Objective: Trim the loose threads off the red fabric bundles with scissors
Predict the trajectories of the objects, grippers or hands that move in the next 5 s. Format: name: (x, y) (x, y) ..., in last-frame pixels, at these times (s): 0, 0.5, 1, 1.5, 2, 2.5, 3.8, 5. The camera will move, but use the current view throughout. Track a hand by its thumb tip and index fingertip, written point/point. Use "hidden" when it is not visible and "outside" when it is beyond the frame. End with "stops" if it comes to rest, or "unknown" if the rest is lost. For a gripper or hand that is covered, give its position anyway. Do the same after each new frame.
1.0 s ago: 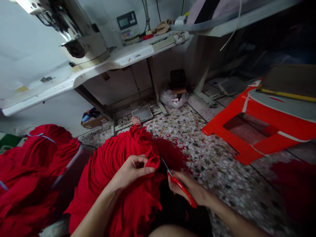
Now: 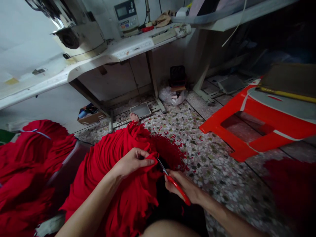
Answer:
red-handled scissors: (171, 179) (170, 173) (169, 176) (174, 168) (167, 162) (170, 163) (169, 179) (168, 169)
red fabric piece: hidden hidden hidden hidden (130, 140) (142, 145) (150, 162) hidden
left hand: (157, 163)/(154, 166) (161, 167)/(158, 170) (162, 168)/(159, 170) (158, 196)/(158, 197) (130, 142)/(126, 145) (140, 149)/(138, 149) (156, 165)/(155, 169) (139, 142)/(136, 143)
right hand: (162, 185)/(168, 186) (159, 177)/(170, 181) (159, 182)/(170, 182) (163, 170)/(172, 177) (157, 165)/(166, 171) (161, 165)/(169, 172) (160, 186)/(167, 185) (159, 173)/(167, 177)

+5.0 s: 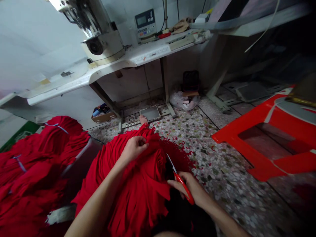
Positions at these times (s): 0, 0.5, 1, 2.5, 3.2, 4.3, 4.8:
red-handled scissors: (179, 178) (185, 177) (186, 188) (185, 184) (181, 171) (181, 188) (179, 184)
red fabric piece: (151, 142) (162, 159) (164, 161) hidden hidden hidden hidden
red fabric piece: hidden hidden hidden hidden (140, 141) (159, 161) (160, 163)
left hand: (150, 146)/(147, 147) (161, 166)/(157, 168) (168, 165)/(166, 168) unknown
right hand: (168, 181)/(177, 186) (175, 178)/(182, 186) (178, 193)/(180, 193) (173, 186)/(182, 193) (171, 173)/(180, 181) (171, 193)/(176, 193) (169, 187)/(175, 189)

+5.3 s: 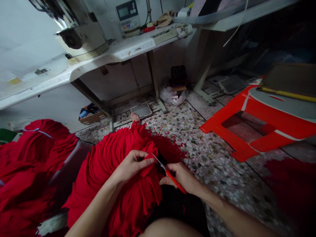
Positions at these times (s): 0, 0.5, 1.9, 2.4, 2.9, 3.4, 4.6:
red-handled scissors: (169, 174) (170, 175) (172, 164) (173, 161) (174, 174) (168, 176) (169, 168)
red fabric piece: hidden hidden (130, 140) (130, 133) (149, 154) (150, 156) (150, 151)
left hand: (156, 161)/(155, 165) (159, 164)/(156, 169) (131, 143)/(127, 145) (131, 139)/(130, 139) (151, 161)/(147, 164) (154, 162)/(150, 167) (156, 156)/(153, 161)
right hand: (158, 182)/(170, 181) (159, 181)/(170, 179) (163, 167)/(171, 172) (164, 164)/(173, 171) (165, 180)/(173, 179) (159, 181)/(165, 181) (160, 170)/(168, 174)

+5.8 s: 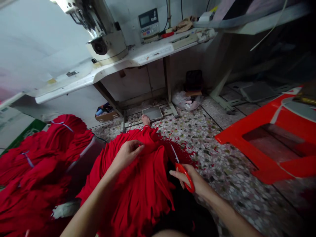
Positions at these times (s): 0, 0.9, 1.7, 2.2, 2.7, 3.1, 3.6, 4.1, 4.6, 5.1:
red-handled scissors: (181, 169) (187, 173) (181, 180) (181, 182) (187, 177) (182, 170) (184, 167) (182, 159) (186, 175) (183, 179)
red fabric piece: (146, 140) (164, 157) (163, 158) (165, 161) hidden hidden hidden hidden hidden hidden
red fabric piece: hidden hidden hidden hidden hidden (143, 145) (148, 145) (155, 154) (160, 153) (161, 157)
left hand: (147, 147)/(145, 150) (165, 166)/(161, 166) (167, 163)/(166, 166) (170, 167)/(168, 171) (169, 209)/(173, 202) (140, 149)/(138, 151) (147, 154)/(142, 152) (161, 164)/(156, 162) (165, 158)/(161, 156) (165, 161)/(164, 165)
right hand: (171, 171)/(180, 179) (177, 174)/(186, 182) (170, 184)/(179, 185) (171, 185)/(181, 187) (176, 180)/(186, 186) (172, 171)/(181, 179) (173, 167)/(182, 176) (170, 160)/(178, 164) (177, 178)/(181, 180) (175, 184)/(178, 185)

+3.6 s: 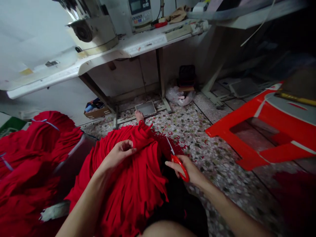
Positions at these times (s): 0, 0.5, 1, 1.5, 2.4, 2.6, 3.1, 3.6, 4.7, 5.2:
red-handled scissors: (177, 161) (176, 154) (179, 169) (176, 173) (172, 177) (174, 177) (175, 173) (177, 161) (176, 167) (174, 172)
red fabric piece: (141, 142) (149, 150) (154, 149) (155, 153) (153, 158) (156, 160) (158, 163) hidden hidden hidden
red fabric piece: hidden hidden hidden hidden hidden hidden hidden (135, 136) (142, 134) (154, 148)
left hand: (140, 151)/(136, 148) (154, 160)/(150, 158) (158, 154)/(155, 151) (158, 157)/(157, 160) (161, 164)/(157, 167) (164, 164)/(159, 168) (165, 167)/(160, 172) (136, 141)/(133, 142) (144, 142)/(142, 143) (157, 150)/(156, 152)
right hand: (166, 162)/(175, 169) (164, 155)/(171, 158) (171, 172)/(174, 174) (168, 178)/(171, 179) (162, 183)/(173, 183) (165, 181)/(173, 183) (163, 176)/(174, 179) (167, 162)/(176, 170) (170, 168)/(174, 173) (167, 176)/(171, 179)

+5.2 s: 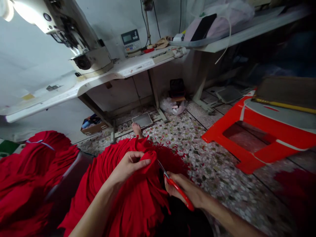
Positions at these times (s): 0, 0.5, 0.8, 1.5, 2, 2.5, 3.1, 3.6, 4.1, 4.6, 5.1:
red-handled scissors: (171, 182) (169, 184) (172, 185) (177, 180) (175, 178) (174, 184) (167, 182) (170, 182) (169, 180) (171, 188) (170, 185)
red fabric piece: (149, 159) (149, 164) (153, 166) hidden hidden hidden hidden hidden hidden hidden hidden
red fabric piece: hidden hidden hidden hidden (140, 148) (148, 159) (150, 164) (154, 164) (155, 164) (154, 171) (154, 172)
left hand: (152, 161)/(151, 163) (153, 167)/(153, 171) (156, 170)/(154, 175) (143, 171)/(143, 175) (140, 156)/(138, 157) (152, 162)/(151, 163) (154, 166)/(154, 169) (158, 166)/(157, 169) (161, 168)/(158, 174) (160, 173)/(158, 178) (159, 172)/(157, 178)
right hand: (164, 187)/(169, 190) (158, 190)/(170, 191) (164, 189)/(172, 193) (167, 186)/(177, 189) (165, 182)/(175, 188) (167, 188)/(172, 193) (158, 186)/(165, 186) (161, 188)/(169, 187) (159, 187)/(169, 186) (162, 194)/(171, 194) (159, 190)/(171, 191)

